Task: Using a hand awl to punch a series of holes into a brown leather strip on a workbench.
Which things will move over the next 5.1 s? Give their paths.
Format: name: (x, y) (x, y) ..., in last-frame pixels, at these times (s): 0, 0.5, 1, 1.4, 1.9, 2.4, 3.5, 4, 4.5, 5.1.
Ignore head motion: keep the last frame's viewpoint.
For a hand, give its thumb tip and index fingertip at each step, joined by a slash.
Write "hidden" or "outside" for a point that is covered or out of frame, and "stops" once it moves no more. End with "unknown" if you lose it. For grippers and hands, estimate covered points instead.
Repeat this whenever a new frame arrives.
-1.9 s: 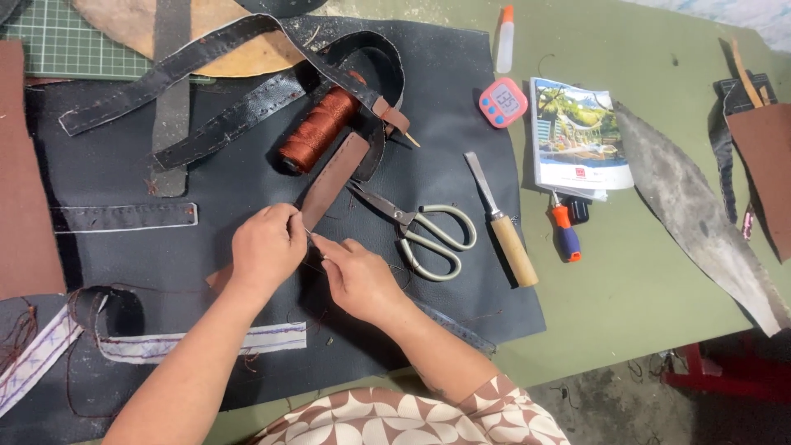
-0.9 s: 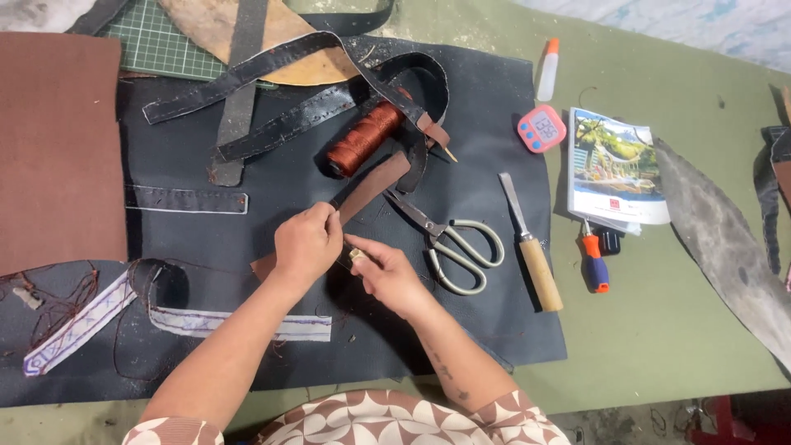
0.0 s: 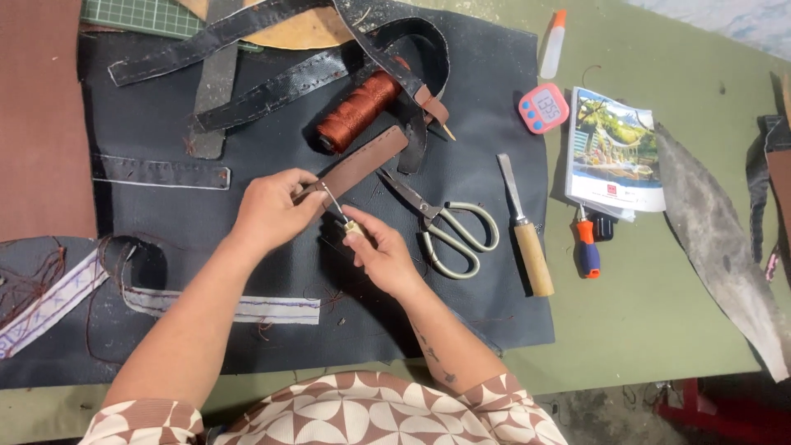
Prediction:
brown leather strip: (331, 183) (324, 199) (322, 202) (324, 200) (332, 196) (330, 187) (336, 190) stops
left hand: (319, 194)/(317, 179) (311, 196)/(318, 184) (310, 197)/(318, 186) (312, 199)/(318, 189) (315, 194)/(321, 191) (312, 186)/(315, 189) (323, 192)/(315, 201) (324, 190)/(319, 198) stops

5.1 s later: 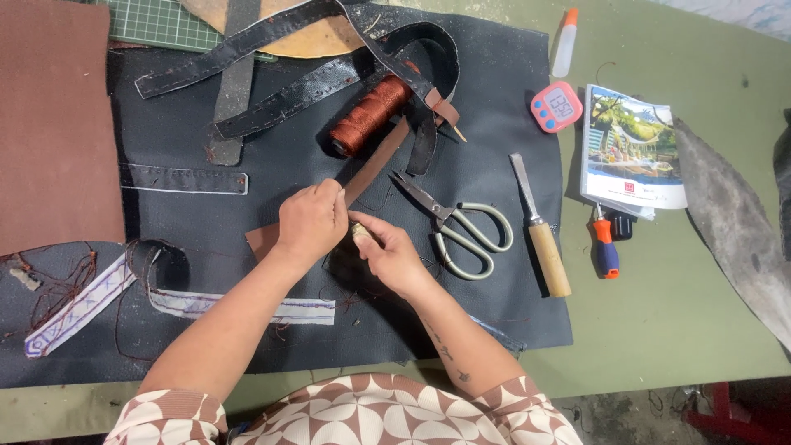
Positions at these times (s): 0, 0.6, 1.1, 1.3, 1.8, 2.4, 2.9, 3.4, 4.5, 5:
brown leather strip: (351, 192) (352, 191) (347, 184) (347, 182) (341, 176) (340, 175) (340, 179) (340, 180) (350, 181) (351, 193)
wooden-handled awl: (358, 231) (354, 233) (362, 221) (364, 216) (365, 216) (359, 211) (358, 212) (353, 219) (359, 226) (364, 213)
left hand: (340, 192)/(334, 199) (340, 193)/(335, 199) (332, 193)/(327, 170) (332, 189)/(325, 179) (329, 187)/(326, 190) (322, 185)/(320, 168) (321, 181)/(329, 169) (326, 179)/(328, 173) (338, 186)/(334, 191) (325, 178)/(323, 165)
right hand: (356, 235)/(348, 210) (355, 240)/(349, 214) (360, 231)/(359, 202) (364, 230)/(366, 203) (365, 228)/(364, 201) (364, 228)/(365, 198) (357, 232)/(364, 200) (349, 240)/(356, 204) (362, 233)/(354, 205) (372, 223)/(364, 197)

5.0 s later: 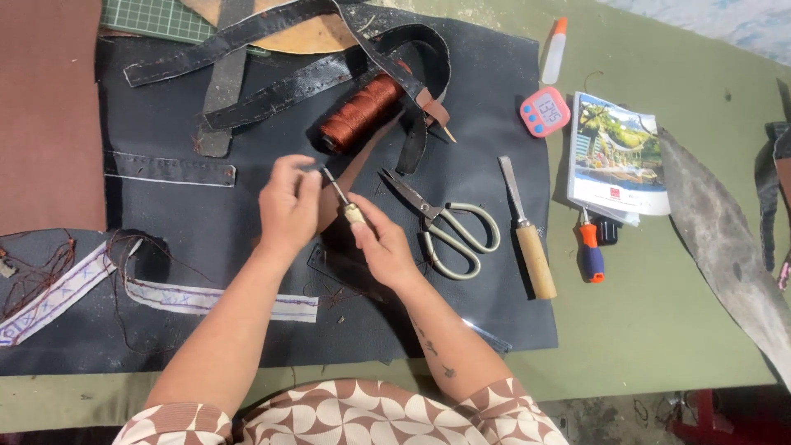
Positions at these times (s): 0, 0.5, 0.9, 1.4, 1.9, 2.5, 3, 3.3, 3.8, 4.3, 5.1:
brown leather strip: (339, 192) (334, 220) (349, 190) (341, 201) (340, 206) (327, 217) (328, 214) (352, 203) (346, 200) (355, 194) (356, 191)
wooden-handled awl: (351, 211) (355, 220) (374, 204) (361, 221) (355, 227) (345, 235) (344, 237) (372, 213) (368, 215) (366, 218) (360, 220)
white and black patterned strap: (136, 260) (136, 260) (136, 260) (136, 260) (136, 260) (136, 260) (136, 260) (136, 260) (197, 294) (161, 288) (161, 288)
length of brown thread: hidden hidden (310, 170) (215, 227) (219, 238) (212, 255) (216, 254) (336, 188) (216, 237) (218, 246) (213, 235)
left hand: (312, 175)/(310, 162) (333, 197)/(346, 176) (258, 168)/(267, 164) (115, 186)/(109, 172) (325, 193)/(330, 194) (312, 198)/(320, 198) (306, 186)/(312, 185) (301, 198)/(309, 195) (37, 213)/(29, 215) (354, 204)/(349, 178) (341, 192)/(341, 190)
right hand: (358, 222)/(351, 196) (348, 230)/(351, 206) (370, 213)/(368, 190) (357, 223)/(353, 210) (352, 228)/(346, 218) (340, 239)/(335, 231) (339, 241)/(334, 231) (371, 215)/(363, 205) (365, 216)/(360, 205) (362, 222)/(359, 203) (354, 226)/(357, 199)

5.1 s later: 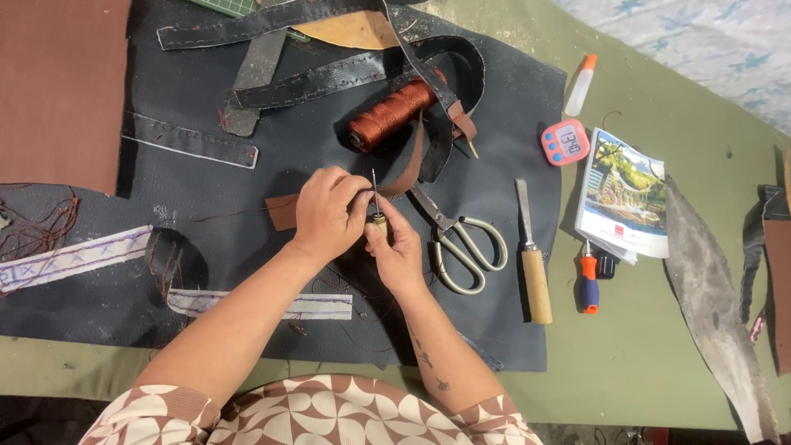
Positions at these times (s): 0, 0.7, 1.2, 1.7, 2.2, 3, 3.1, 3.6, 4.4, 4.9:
brown leather strip: (381, 190) (380, 194) (381, 194) (369, 188) (363, 186) (363, 192) (365, 196) (365, 197) stops
length of brown thread: (232, 214) (231, 215) (232, 215) (238, 215) (232, 215) (235, 213) (234, 215) (237, 213) (224, 215) (366, 184)
left hand: (367, 189)/(367, 187) (366, 189)/(364, 187) (363, 184)/(367, 191) (351, 177)/(355, 181) (344, 173)/(347, 180) (348, 175)/(354, 183) (351, 179)/(358, 186) (353, 180)/(365, 186) (352, 184)/(364, 187) (354, 186)/(364, 190)
right hand: (371, 225)/(378, 198) (385, 218)/(373, 198) (384, 218)/(368, 198) (375, 216)/(361, 198) (369, 229)/(366, 208) (367, 241)/(369, 215) (368, 241)/(375, 212) (389, 227)/(378, 213) (383, 228)/(380, 213) (397, 222)/(386, 210)

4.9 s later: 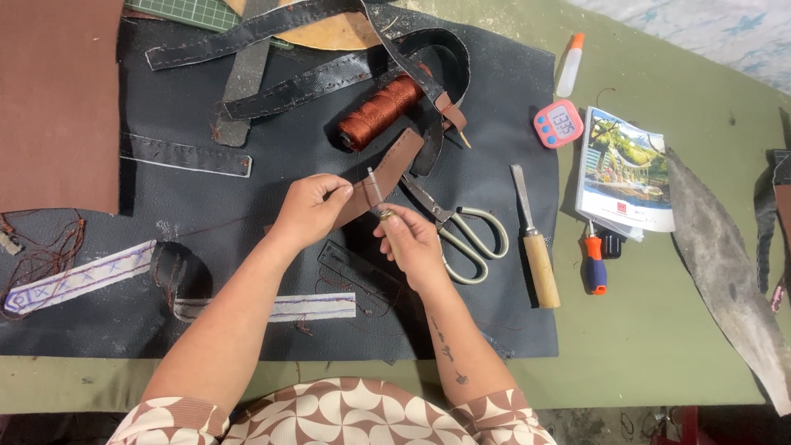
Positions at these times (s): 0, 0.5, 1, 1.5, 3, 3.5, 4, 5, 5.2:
brown leather strip: (357, 201) (363, 201) (384, 207) (314, 164) (343, 197) (343, 197) (343, 197) (332, 180) (341, 187)
wooden-handled awl: (386, 215) (444, 204) (510, 242) (702, 305) (437, 249) (435, 252) (435, 253) (434, 246) (419, 234)
length of brown thread: (358, 183) (389, 190) (438, 232) (491, 220) (390, 228) (390, 232) (389, 231) (386, 238) (380, 232)
left hand: (347, 186)/(358, 189) (349, 188)/(360, 193) (363, 207)/(368, 207) (288, 161)/(294, 167) unknown
right hand: (393, 217)/(381, 207) (452, 204)/(437, 191) (522, 243)/(506, 226) (721, 303)/(708, 282) (421, 255)/(426, 234) (419, 256)/(426, 235) (418, 256)/(424, 237) (420, 251)/(426, 233) (399, 236)/(406, 217)

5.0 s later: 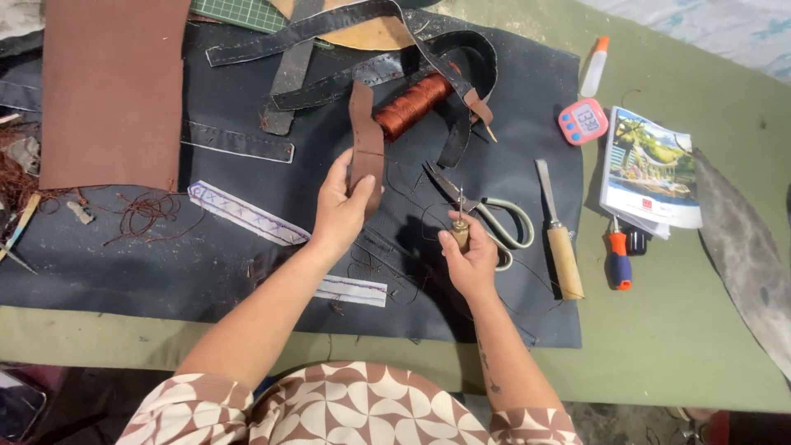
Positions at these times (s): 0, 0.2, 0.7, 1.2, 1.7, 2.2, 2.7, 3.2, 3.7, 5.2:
brown leather strip: (367, 161) (375, 168) (393, 183) (381, 188) (379, 200) (363, 180) (365, 184) (370, 183) (371, 180) (378, 188)
wooden-handled awl: (460, 229) (446, 216) (415, 210) (414, 214) (442, 203) (468, 220) (399, 226) (391, 229) stops
length of brown thread: (414, 220) (409, 213) (407, 234) (405, 255) (403, 275) (410, 218) (525, 277) stops
left hand: (369, 180)/(363, 157) (370, 185)/(363, 162) (368, 188)/(365, 161) (364, 192)/(377, 182) (376, 206)/(382, 201) (354, 188)/(356, 176) (354, 200)/(361, 189) (352, 196)/(362, 187) (354, 197)/(364, 187) (364, 190)/(366, 190)
right hand: (446, 233)/(452, 216) (427, 218)/(433, 200) (393, 216)/(395, 210) (395, 225)/(400, 215) (427, 205)/(423, 186) (481, 198)/(484, 180) (401, 232)/(393, 207) (391, 237)/(384, 212) (391, 239)/(383, 215) (388, 237)/(377, 210)

